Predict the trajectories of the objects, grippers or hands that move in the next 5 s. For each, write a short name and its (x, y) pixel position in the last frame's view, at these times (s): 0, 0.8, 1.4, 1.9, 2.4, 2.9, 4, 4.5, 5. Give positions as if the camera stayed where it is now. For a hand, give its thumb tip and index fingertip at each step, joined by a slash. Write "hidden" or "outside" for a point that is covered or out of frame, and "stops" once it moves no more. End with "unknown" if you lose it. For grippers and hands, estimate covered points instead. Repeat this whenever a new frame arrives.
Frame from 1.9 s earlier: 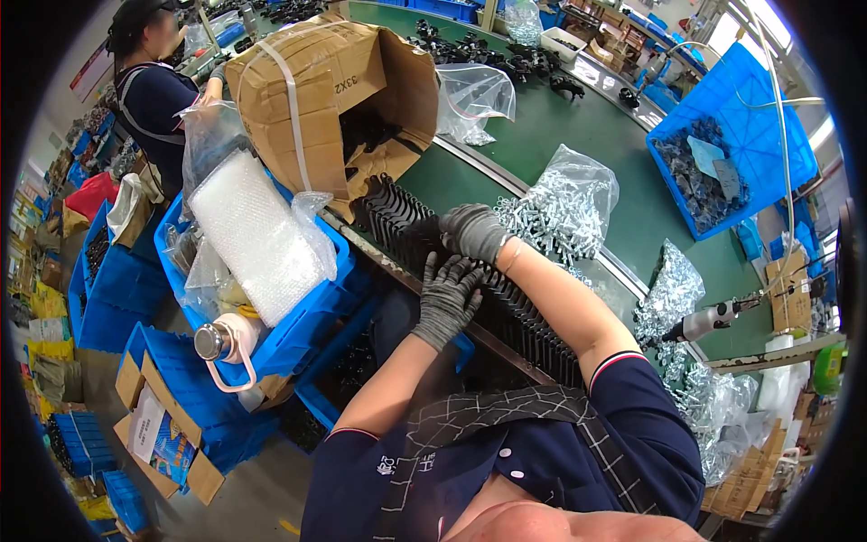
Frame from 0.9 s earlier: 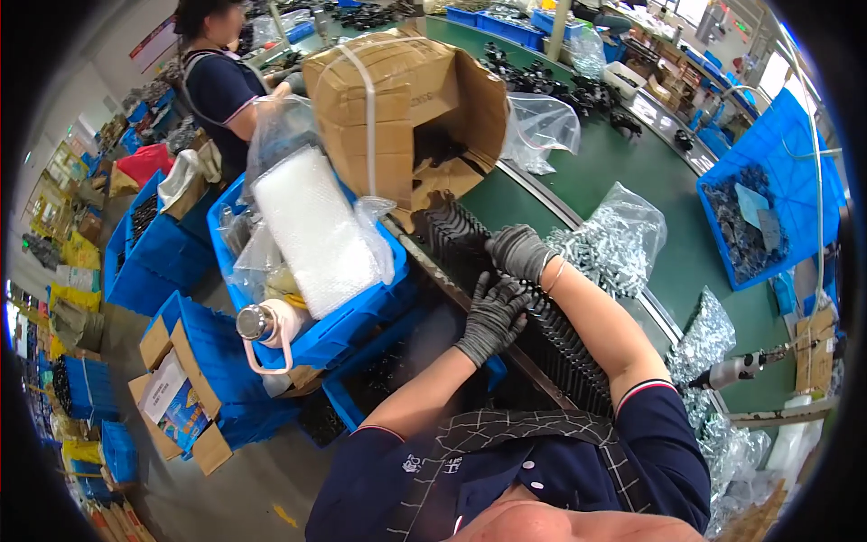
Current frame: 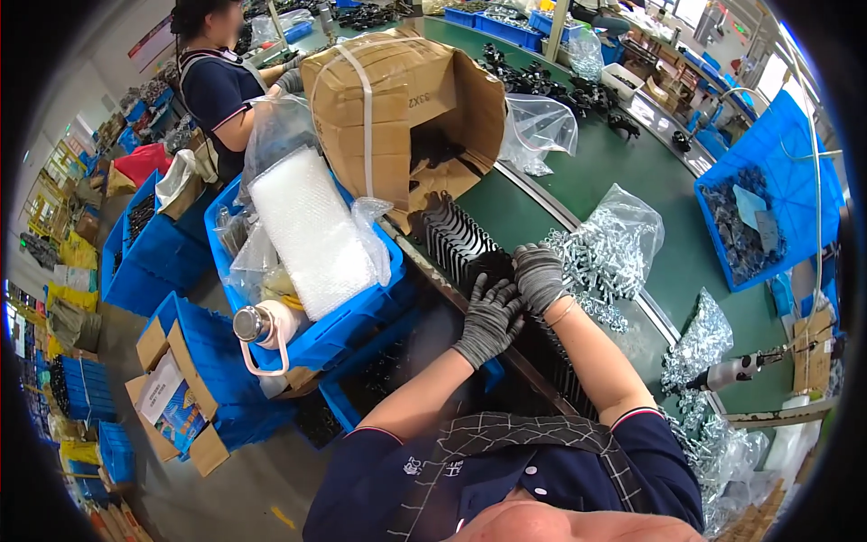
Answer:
small bunch of silver bolts: hidden hidden hidden (599, 290) (590, 308) (591, 308) hidden hidden hidden
right hand: (519, 262)/(521, 257) (510, 262)/(522, 247) (526, 251)/(535, 252) (597, 299)/(597, 294) (597, 317)/(591, 312) (592, 320)/(590, 315) (509, 261)/(511, 255) (506, 259)/(507, 251) (504, 259)/(510, 248)

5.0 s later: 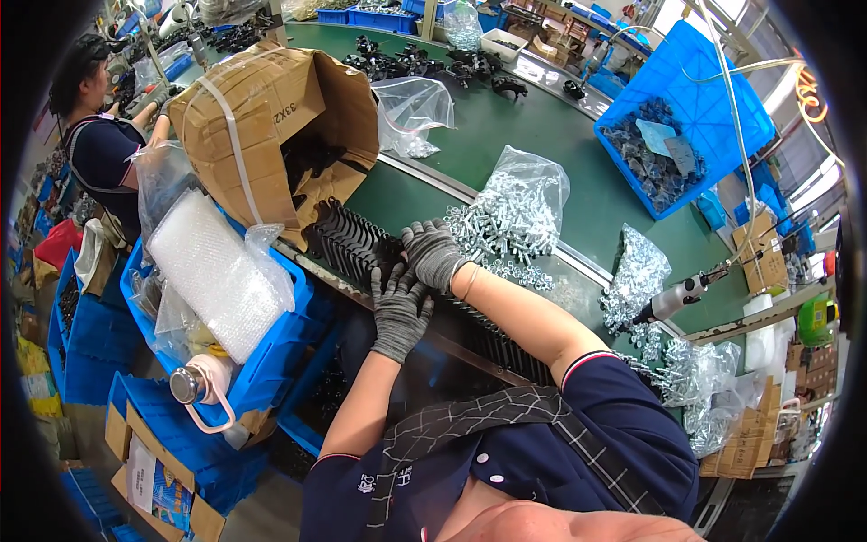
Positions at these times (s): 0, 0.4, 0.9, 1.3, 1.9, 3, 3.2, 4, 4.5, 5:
small bunch of silver bolts: hidden hidden hidden hidden (498, 242) (425, 238) hidden hidden hidden hidden
right hand: (406, 249)/(410, 236) (403, 250)/(408, 230) (404, 247)/(408, 231) (453, 245)/(462, 238) (499, 254)/(499, 247) (430, 243)/(432, 233) (404, 245)/(406, 235) (395, 245)/(402, 230) (398, 245)/(401, 234) (392, 243)/(397, 232)

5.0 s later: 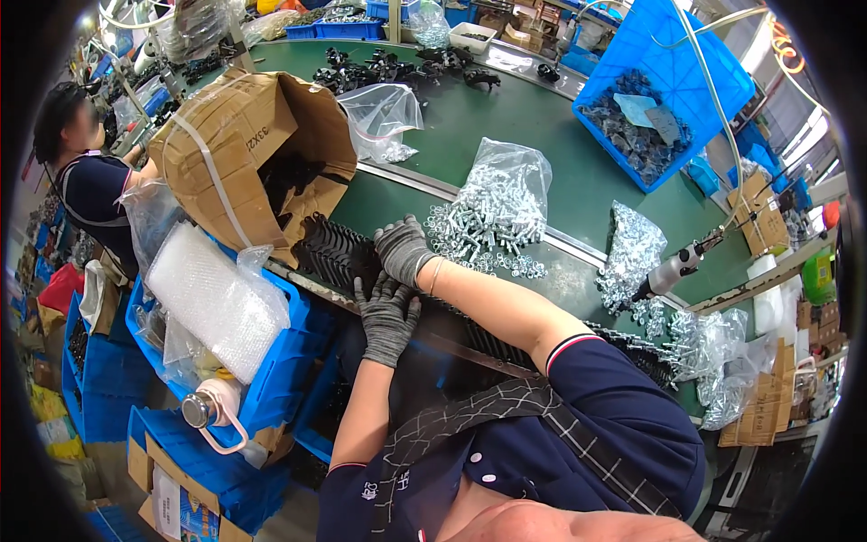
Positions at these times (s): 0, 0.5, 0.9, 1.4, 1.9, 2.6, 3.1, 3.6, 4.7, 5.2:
small bunch of silver bolts: hidden hidden (492, 235) (496, 271) (505, 271) (486, 255) hidden hidden hidden hidden
left hand: (416, 301)/(408, 284) (411, 297)/(398, 273) (409, 299)/(400, 276) (408, 298)/(400, 276) (408, 300)/(400, 277) (410, 299)/(402, 275) (411, 298)/(396, 273) (413, 295)/(398, 271) (409, 296)/(395, 268) (402, 293)/(389, 269)
right hand: (380, 251)/(384, 239) (489, 235)/(484, 229) (498, 244)/(494, 239) (501, 283)/(497, 278) (507, 283)/(501, 283) (486, 261)/(488, 254) (382, 249)/(384, 243) (376, 249)/(382, 235) (454, 233)/(459, 228) (490, 250)/(492, 244)

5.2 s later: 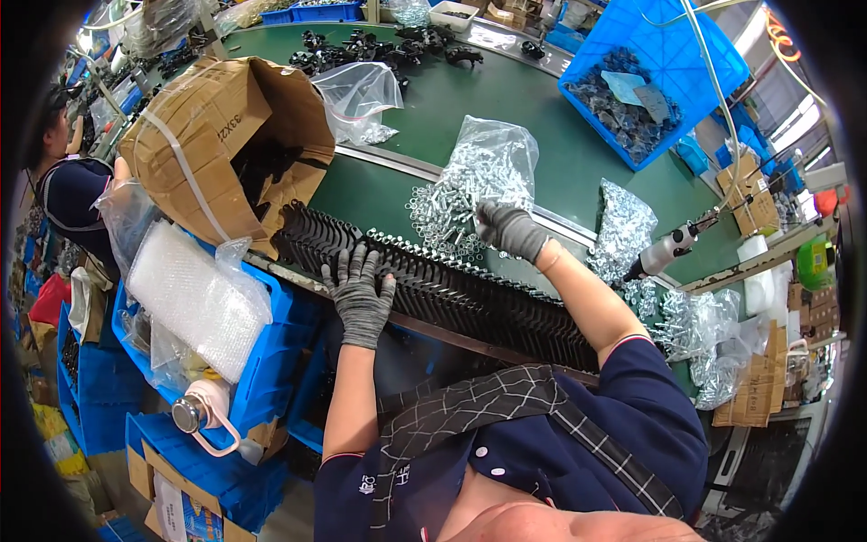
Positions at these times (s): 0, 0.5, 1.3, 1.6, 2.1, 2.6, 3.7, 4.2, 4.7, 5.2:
small bunch of silver bolts: (480, 220) (484, 242) hidden hidden hidden hidden hidden hidden hidden hidden
right hand: (478, 230)/(480, 223) (484, 256)/(481, 252) (362, 230)/(362, 226) (359, 231)/(363, 223) (358, 236)/(358, 223) (351, 233)/(357, 216) (362, 231)/(361, 219) (365, 231)/(360, 224) (366, 228)/(364, 216) (357, 231)/(357, 213)

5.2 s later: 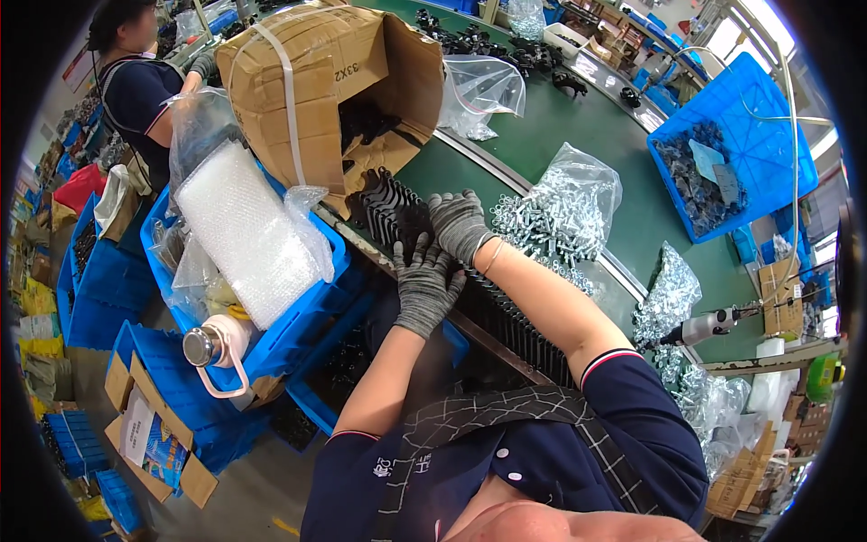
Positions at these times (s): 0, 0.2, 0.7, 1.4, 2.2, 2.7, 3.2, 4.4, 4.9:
right hand: (434, 219)/(439, 202) (437, 222)/(441, 206) (440, 222)/(443, 206) (446, 221)/(445, 205) (440, 220)/(445, 203) (435, 219)/(442, 209) (467, 217)/(480, 206) (513, 217)/(501, 212) (486, 214)/(479, 212)

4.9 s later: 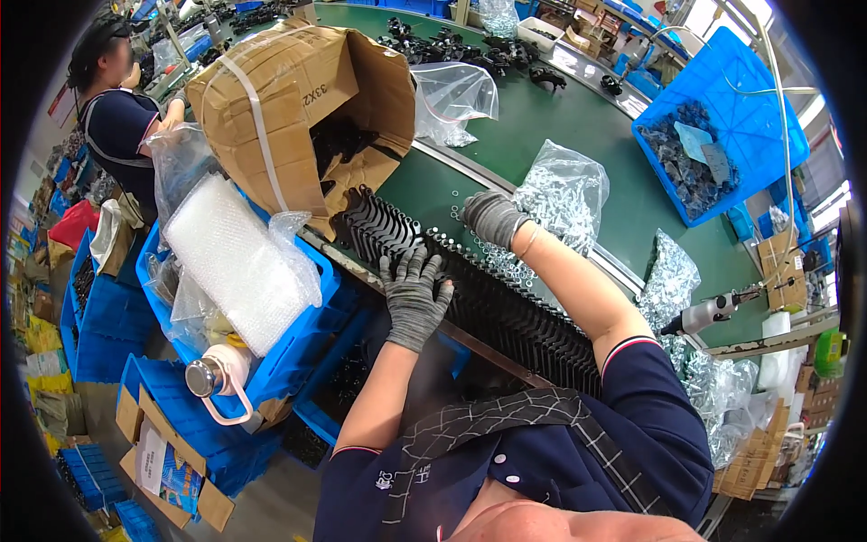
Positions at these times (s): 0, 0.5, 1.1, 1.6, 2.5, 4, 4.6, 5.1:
right hand: (472, 220)/(465, 218) (434, 220)/(440, 213) (423, 228)/(421, 221) (413, 231)/(419, 214) (407, 228)/(420, 212) (441, 216)/(444, 211) (411, 218)/(412, 213) (411, 223)/(412, 208)

